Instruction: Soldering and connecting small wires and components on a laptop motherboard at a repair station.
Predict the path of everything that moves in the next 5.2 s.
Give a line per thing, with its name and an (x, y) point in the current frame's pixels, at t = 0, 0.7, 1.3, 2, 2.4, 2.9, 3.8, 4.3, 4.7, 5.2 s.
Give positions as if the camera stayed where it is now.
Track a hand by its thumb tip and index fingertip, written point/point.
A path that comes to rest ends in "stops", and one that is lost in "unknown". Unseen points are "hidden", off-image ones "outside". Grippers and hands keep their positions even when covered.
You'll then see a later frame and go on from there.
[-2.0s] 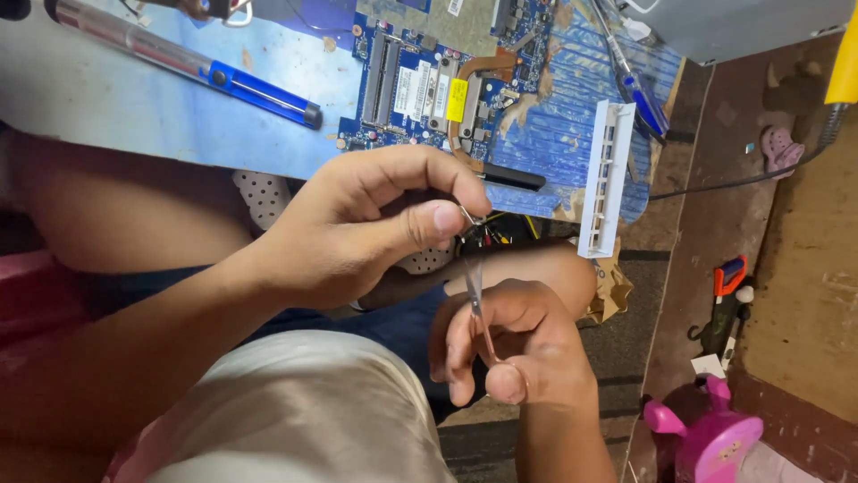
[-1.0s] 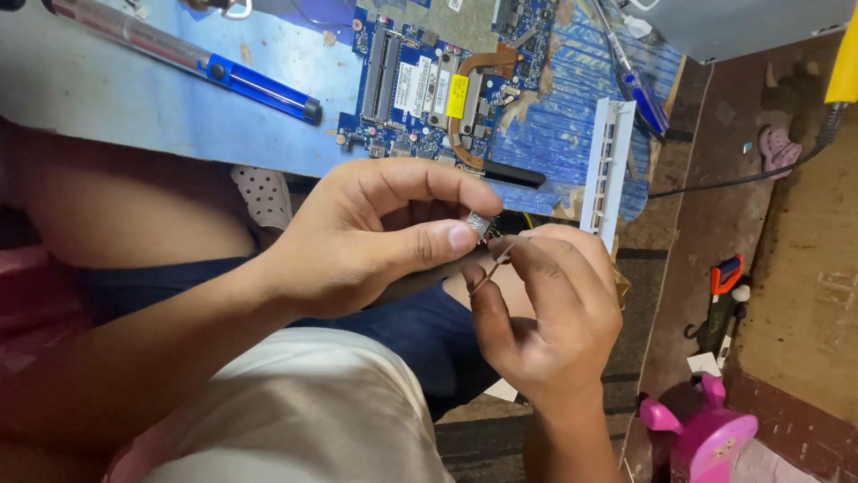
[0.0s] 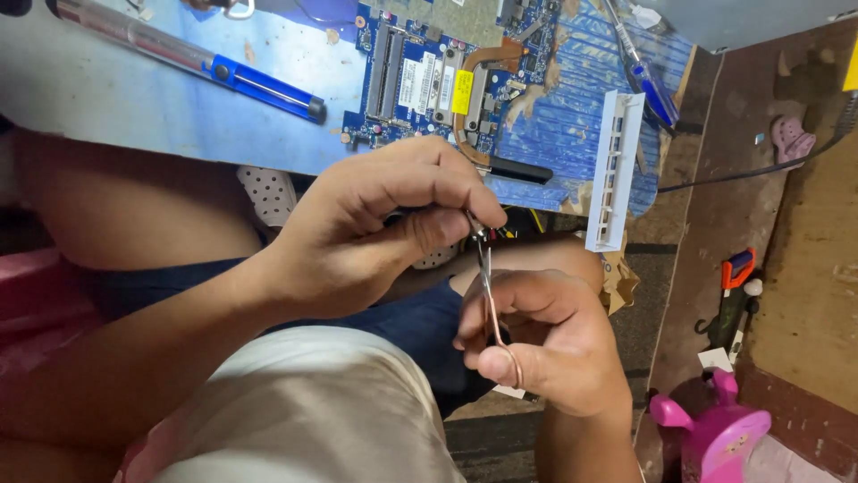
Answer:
small metal port connector: (477, 228) (492, 231) (493, 223) (491, 223) (491, 221) (493, 219) (495, 222) (497, 222) (499, 219) (501, 215)
left hand: (464, 216)/(493, 221) (476, 233)/(511, 225) (477, 229)/(508, 217) (477, 227)/(509, 212) (481, 222)/(509, 210) (479, 221)/(508, 212) (483, 223)/(510, 214) (484, 223)/(514, 211) (490, 221)/(519, 212) (490, 218)/(519, 209)
right hand: (483, 361)/(469, 329) (502, 366)/(474, 343) (491, 359)/(479, 341) (489, 359)/(478, 338) (484, 356)/(479, 339) (475, 347)/(475, 355) (501, 350)/(485, 345) (503, 351)/(487, 342) (502, 353)/(485, 344) (495, 349)/(487, 340)

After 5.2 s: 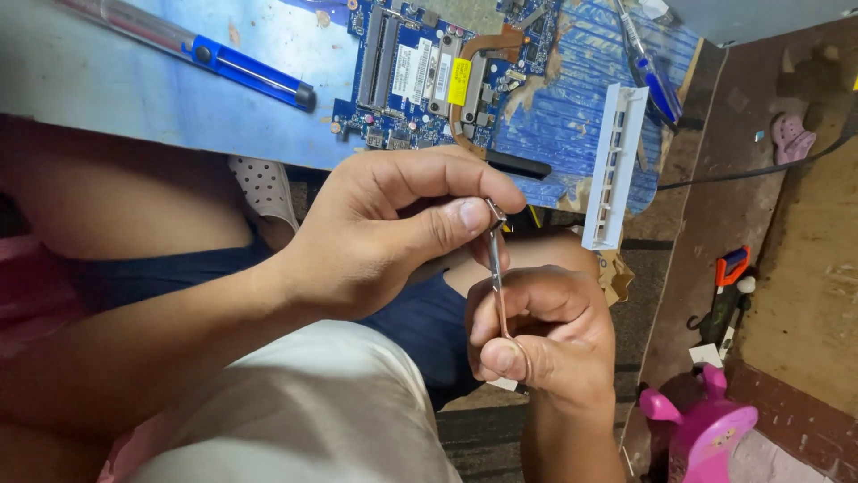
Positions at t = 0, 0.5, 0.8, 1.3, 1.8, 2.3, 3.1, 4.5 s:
small metal scissors: (497, 288) (494, 285) (489, 284) (487, 279) (492, 269) (496, 266) (500, 248) (509, 235)
small metal port connector: (496, 212) (495, 210) (493, 210) (490, 209) (494, 210) (499, 213) (507, 208) (514, 217)
left hand: (484, 214)/(515, 205) (486, 209)/(512, 203) (482, 211)/(510, 201) (484, 204)/(505, 204) (487, 206)/(513, 203) (490, 213)/(512, 205) (500, 201)/(519, 197) (499, 207)/(521, 203)
right hand: (487, 352)/(479, 340) (472, 341)/(484, 357) (463, 336)/(473, 346) (454, 316)/(465, 304) (478, 264)/(480, 264) (475, 263)/(489, 258) (476, 249)/(502, 212) (491, 227)/(515, 192)

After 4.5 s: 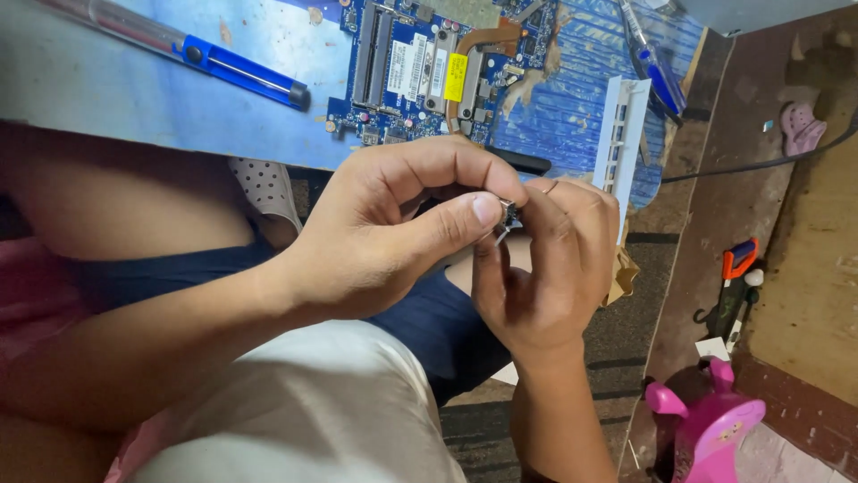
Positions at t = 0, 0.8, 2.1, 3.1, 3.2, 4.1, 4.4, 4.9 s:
small metal scissors: (507, 231) (499, 227) (576, 163) (589, 120) (594, 131) (586, 186) (591, 186) (586, 192)
small metal port connector: (509, 213) (504, 207) (431, 142) (412, 149) (426, 156) hidden hidden hidden
left hand: (494, 203)/(517, 199) (490, 197)/(512, 196) (433, 152)/(454, 133) (409, 153)/(426, 139) (426, 164)/(437, 149) (565, 166)/(577, 148) (568, 169)/(585, 156) (580, 177)/(597, 165)
right hand: (488, 223)/(513, 188) (491, 236)/(503, 191) (559, 188)/(581, 163) (568, 142)/(586, 118) (567, 157)/(580, 156) (600, 187)/(606, 178) (600, 193)/(610, 177) (596, 191)/(614, 175)

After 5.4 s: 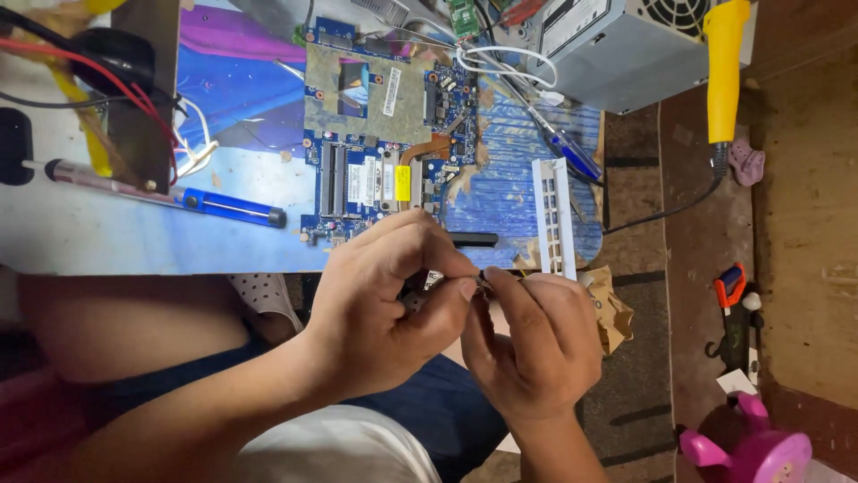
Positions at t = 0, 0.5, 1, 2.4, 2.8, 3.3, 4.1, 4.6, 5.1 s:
small metal scissors: (484, 283) (472, 276) (488, 290) (493, 341) (461, 356) (456, 372) (456, 424) (442, 443) (432, 452)
left hand: (459, 278)/(459, 279) (454, 259)/(458, 253) (473, 288)/(478, 279) (415, 254)/(441, 255) (433, 329)/(418, 347) (427, 350)/(400, 358) (412, 399)/(416, 392) (382, 419)/(367, 416) (374, 435)/(359, 435)
right hand: (474, 294)/(488, 276) (474, 282)/(483, 267) (486, 290)/(495, 275) (503, 410)/(454, 375) (488, 415)/(436, 385) (493, 437)/(433, 418) (500, 481)/(457, 442) outside/(436, 457) outside/(422, 467)

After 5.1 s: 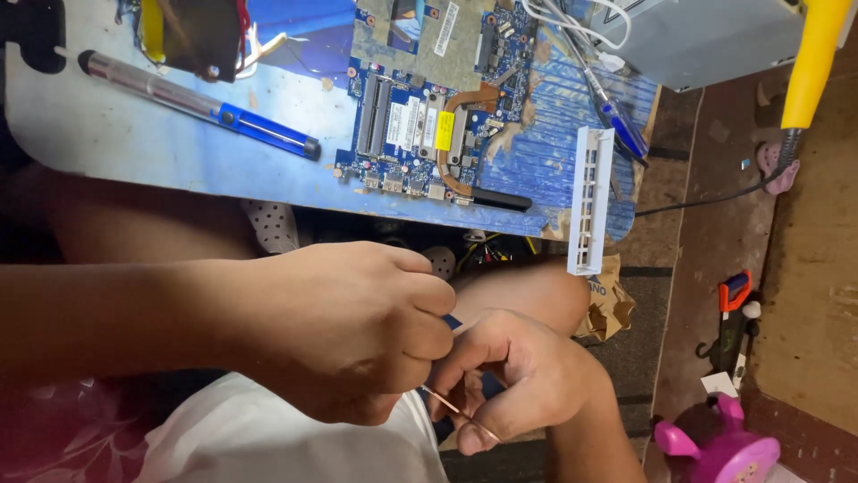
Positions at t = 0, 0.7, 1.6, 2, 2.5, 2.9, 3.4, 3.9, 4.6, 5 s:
small metal scissors: (445, 402) (453, 348) (461, 363) (474, 364) (453, 352) (452, 357) (458, 310) (464, 267) (451, 266) (444, 271)
small metal port connector: hidden hidden hidden (470, 339) (461, 321) (466, 324) hidden hidden hidden hidden
left hand: (396, 378)/(380, 376) (433, 356)/(400, 316) (441, 325)/(397, 327) (470, 335)/(477, 343) (458, 318)/(477, 324) (462, 331)/(481, 331) (455, 276)/(458, 287) (466, 266)/(460, 249) (430, 271)/(401, 274) (422, 269)/(399, 275)
right hand: (466, 450)/(432, 416) (479, 418)/(448, 380) (482, 422)/(443, 379) (473, 411)/(452, 367) (430, 370)/(442, 340) (424, 376)/(441, 359) (433, 309)/(441, 330) (460, 278)/(472, 268) (434, 288)/(465, 257) (428, 290)/(460, 255)

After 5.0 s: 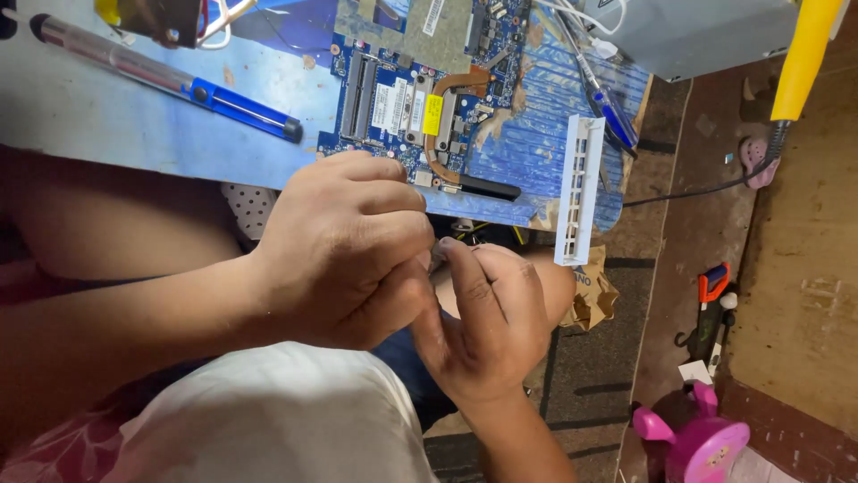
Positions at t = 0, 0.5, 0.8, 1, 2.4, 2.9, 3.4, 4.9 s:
small metal scissors: (436, 262) (456, 268) (461, 274) (459, 274) (463, 253) (446, 261) (402, 269) (396, 251)
left hand: (412, 260)/(389, 266) (476, 277)/(477, 251) (485, 262)/(472, 264) (484, 257)/(469, 266) (448, 273)/(430, 272) (418, 255)/(382, 272) (392, 261)/(366, 276) (401, 208)/(423, 222)
right hand: (418, 282)/(452, 246) (436, 310)/(448, 293) (440, 324)/(438, 317) (443, 322)/(447, 312) (441, 283)/(468, 232) (445, 283)/(468, 229) (401, 282)/(414, 256) (416, 264)/(362, 249)

